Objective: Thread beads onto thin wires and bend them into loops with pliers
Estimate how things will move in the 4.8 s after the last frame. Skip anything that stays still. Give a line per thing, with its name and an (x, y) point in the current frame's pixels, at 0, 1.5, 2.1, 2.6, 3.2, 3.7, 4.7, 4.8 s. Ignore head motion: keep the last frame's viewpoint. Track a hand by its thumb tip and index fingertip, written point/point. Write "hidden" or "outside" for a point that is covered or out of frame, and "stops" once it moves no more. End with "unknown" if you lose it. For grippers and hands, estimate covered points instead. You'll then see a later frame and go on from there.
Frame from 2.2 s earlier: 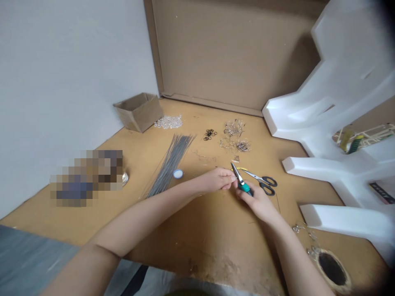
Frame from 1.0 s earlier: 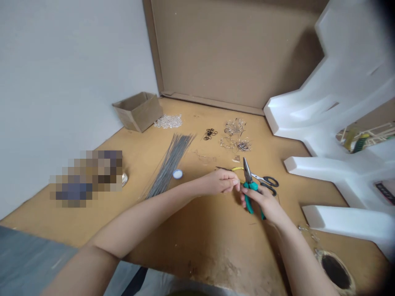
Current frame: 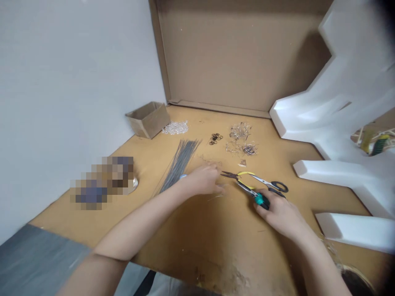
right hand: (258, 203)/(255, 194) (228, 206)/(228, 210) (225, 195)/(223, 196) (228, 199)/(225, 200) (223, 204)/(220, 206) (223, 204)/(221, 207) (227, 196)/(226, 198) (228, 195)/(226, 197)

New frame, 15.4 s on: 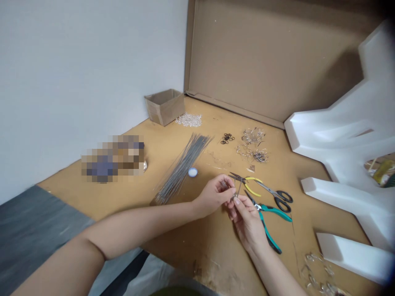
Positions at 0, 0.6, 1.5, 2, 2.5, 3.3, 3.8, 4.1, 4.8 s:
small bundle of short gray wires: (237, 192) (237, 192) (237, 191) (235, 191) (235, 192) (235, 192) (238, 192) (229, 192) (231, 190)
left hand: (238, 190)/(233, 187) (238, 189)/(233, 188) (236, 189)/(232, 188) (236, 190)/(232, 187) (238, 189)/(234, 188) (239, 189)/(233, 188) (241, 195)/(243, 185) (241, 199)/(235, 202) (240, 200)/(232, 199)
right hand: (236, 199)/(234, 200) (236, 199)/(233, 200) (236, 199)/(234, 200) (235, 200)/(232, 201) (234, 200)/(231, 201) (235, 199)/(233, 201) (241, 199)/(239, 201) (232, 205)/(228, 203) (229, 206)/(224, 207)

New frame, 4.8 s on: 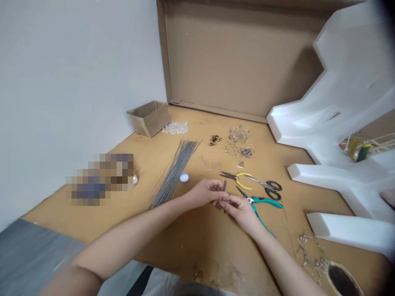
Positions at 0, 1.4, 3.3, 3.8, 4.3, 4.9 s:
small bundle of short gray wires: (224, 188) (224, 191) (263, 173) stops
right hand: (220, 203)/(217, 205) (223, 201)/(220, 204) (240, 140)/(241, 137) (235, 162)/(236, 158) (234, 161)/(236, 158) (229, 158)/(231, 155)

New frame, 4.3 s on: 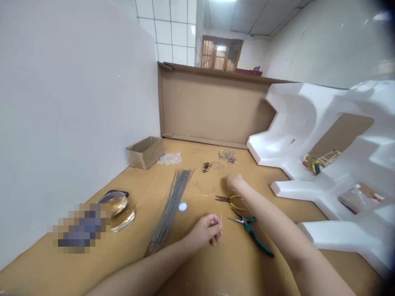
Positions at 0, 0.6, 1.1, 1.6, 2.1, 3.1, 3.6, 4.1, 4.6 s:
thin metal wire pin: (221, 221) (220, 220) (232, 184) (237, 189) (237, 190) (235, 191) (237, 190) (238, 190) (239, 181)
thin metal wire pin: hidden hidden (235, 180) (241, 183) (240, 184) (239, 188) (240, 187) (243, 178) (239, 179)
left hand: (224, 226)/(219, 226) (225, 225)/(218, 226) (235, 187)/(229, 187) (242, 186)/(236, 186) (243, 188)/(236, 187) (240, 184)/(233, 183) (243, 187)/(236, 184) (244, 205)/(241, 186) (241, 185)/(241, 183)
right hand: (225, 185)/(226, 181) (221, 182)/(222, 179) (236, 191)/(236, 190) (242, 192)/(241, 191) (240, 195)/(241, 194) (237, 196)/(236, 198) (240, 196)/(237, 197) (244, 194)/(241, 195) (240, 197)/(238, 197)

